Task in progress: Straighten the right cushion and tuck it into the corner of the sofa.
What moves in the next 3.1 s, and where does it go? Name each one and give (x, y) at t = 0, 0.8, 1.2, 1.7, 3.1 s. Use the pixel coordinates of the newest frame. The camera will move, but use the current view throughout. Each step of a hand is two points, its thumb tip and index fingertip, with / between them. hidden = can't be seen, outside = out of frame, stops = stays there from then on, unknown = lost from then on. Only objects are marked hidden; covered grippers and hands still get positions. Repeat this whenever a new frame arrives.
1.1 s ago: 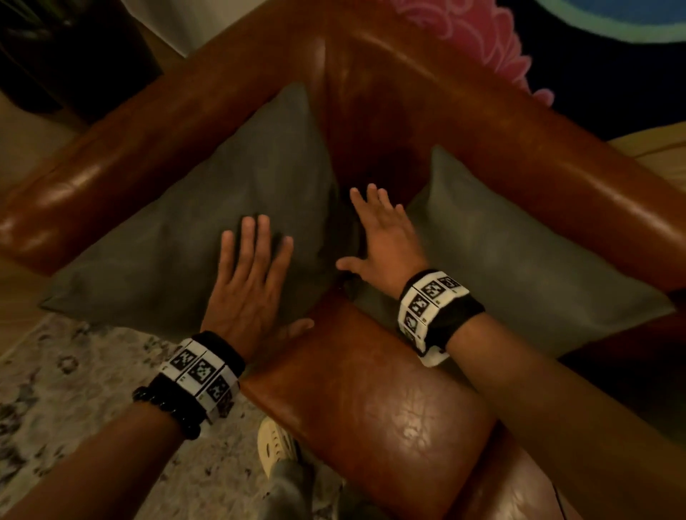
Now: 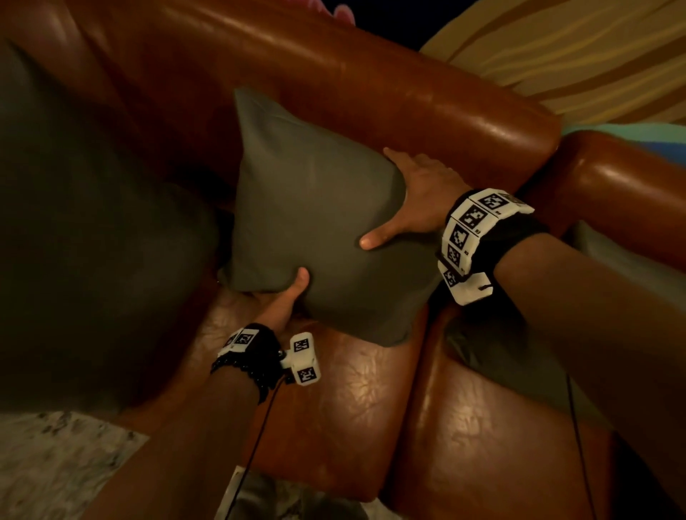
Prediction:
grey-green square cushion: (338, 220) (354, 224) (356, 227) (357, 223) (362, 242)
left hand: (313, 264)/(311, 274) (338, 270)/(331, 280) (333, 290)/(230, 259) (379, 312)/(311, 211) (352, 331)/(286, 225)
right hand: (360, 245)/(385, 149) (377, 255)/(402, 156) (372, 254)/(402, 152) (371, 246)/(405, 149) (366, 262)/(409, 156)

